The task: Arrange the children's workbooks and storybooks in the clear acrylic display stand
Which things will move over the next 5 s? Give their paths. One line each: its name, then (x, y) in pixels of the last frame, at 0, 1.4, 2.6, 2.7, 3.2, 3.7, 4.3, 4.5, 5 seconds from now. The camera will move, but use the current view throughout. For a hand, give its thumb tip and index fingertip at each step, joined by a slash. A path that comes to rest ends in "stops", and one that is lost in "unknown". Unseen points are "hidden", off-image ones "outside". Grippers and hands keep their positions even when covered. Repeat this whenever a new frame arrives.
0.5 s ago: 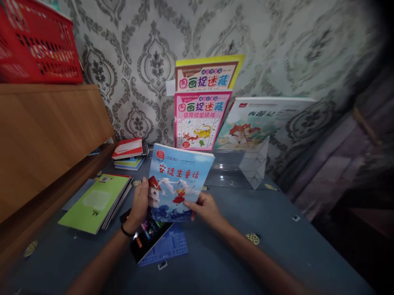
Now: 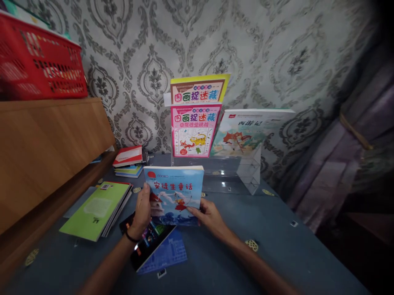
blue Andersen fairy tales book: (175, 196) (186, 204) (176, 213) (173, 215) (166, 218) (166, 219) (170, 214) (175, 211) (201, 214)
white Journey to the West book: (244, 134) (244, 134) (246, 106) (229, 124) (203, 138) (192, 150) (191, 153) (195, 155) (195, 155)
left hand: (148, 182)/(156, 191) (178, 195)/(174, 197) (167, 198)/(164, 198) (164, 198)/(161, 199) (156, 201)/(156, 202) (156, 202)/(155, 203) (160, 201)/(155, 200) (164, 198)/(160, 198) (186, 188)/(190, 194)
right hand: (187, 208)/(185, 206) (226, 168)/(221, 166) (266, 79)/(280, 86) (240, 98)/(254, 102) (201, 119)/(210, 124) (191, 134)/(196, 137) (201, 143)/(194, 132) (210, 159)/(204, 146) (223, 216)/(213, 224)

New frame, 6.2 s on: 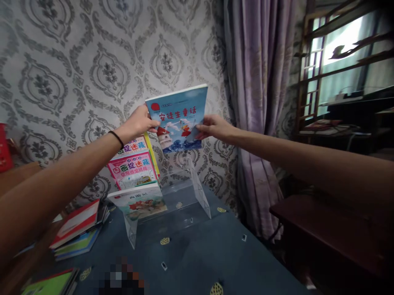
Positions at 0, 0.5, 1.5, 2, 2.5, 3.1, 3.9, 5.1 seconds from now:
blue Andersen fairy tales book: (179, 120) (169, 126) (152, 103) (134, 114) (132, 123) (131, 143) (130, 147) (130, 148)
left hand: (163, 125)/(164, 119) (152, 125)/(153, 115) (125, 107)/(122, 92) (108, 114)/(105, 99) (108, 124)/(108, 113) (112, 137)/(114, 136) (113, 148)/(109, 141) (116, 158)/(122, 161)
right hand: (190, 129)/(191, 128) (181, 131)/(183, 130) (167, 112)/(168, 112) (148, 120)/(153, 121) (144, 130)/(149, 129) (143, 148)/(148, 150) (148, 158)/(152, 156) (146, 158)/(151, 160)

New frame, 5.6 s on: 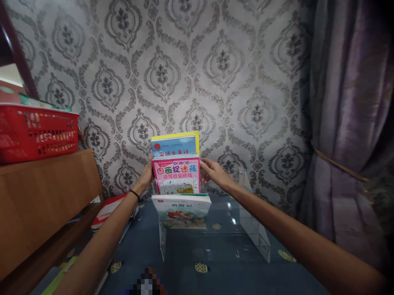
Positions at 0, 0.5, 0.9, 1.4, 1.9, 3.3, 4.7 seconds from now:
red hidden-pictures workbook: (108, 210) (108, 210) (108, 210) (108, 210) hidden hidden outside
right hand: (196, 162)/(193, 162) (198, 158)/(193, 162) (196, 156)/(194, 167) (194, 159)/(195, 168) (193, 163)/(193, 170) (196, 277)/(195, 284) outside

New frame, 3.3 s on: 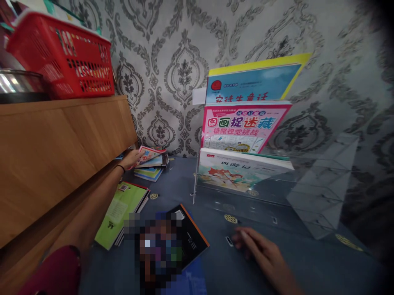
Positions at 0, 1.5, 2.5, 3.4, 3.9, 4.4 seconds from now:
red hidden-pictures workbook: hidden (176, 253) outside outside outside outside
right hand: (241, 231)/(231, 232) (191, 240)/(189, 235) (224, 285)/(216, 252) outside/(242, 294) unknown

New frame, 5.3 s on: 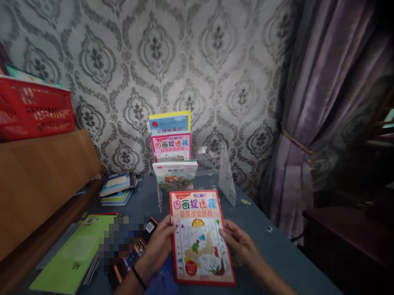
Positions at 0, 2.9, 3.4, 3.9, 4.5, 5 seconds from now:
red hidden-pictures workbook: (199, 236) (242, 192) (249, 111) (208, 97) (180, 109) (175, 112)
left hand: (180, 226)/(181, 215) (161, 122)/(162, 118) (163, 123)/(161, 122) (162, 124)/(161, 120) (161, 121)/(159, 115) (156, 116)/(158, 119)
right hand: (218, 228)/(213, 228) (259, 187)/(247, 188) (266, 115)/(258, 112) (223, 98)/(217, 97) (193, 118)/(188, 120) (189, 129)/(186, 131)

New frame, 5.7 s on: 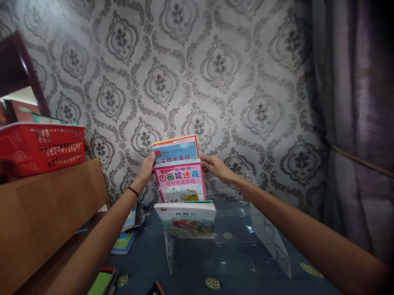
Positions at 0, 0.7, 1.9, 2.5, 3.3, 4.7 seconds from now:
yellow hidden-pictures workbook: (165, 142) (176, 140) (177, 140) (177, 141) (176, 141) (171, 142)
left hand: (156, 150)/(164, 154) (156, 154)/(164, 155) (154, 148)/(166, 149) (153, 148)/(164, 151) (154, 153)/(154, 158) (154, 153)/(161, 147)
right hand: (196, 165)/(194, 165) (199, 154)/(194, 150) (193, 151)/(186, 155) (194, 152)/(189, 155) (200, 157)/(194, 160) (184, 144)/(181, 148)

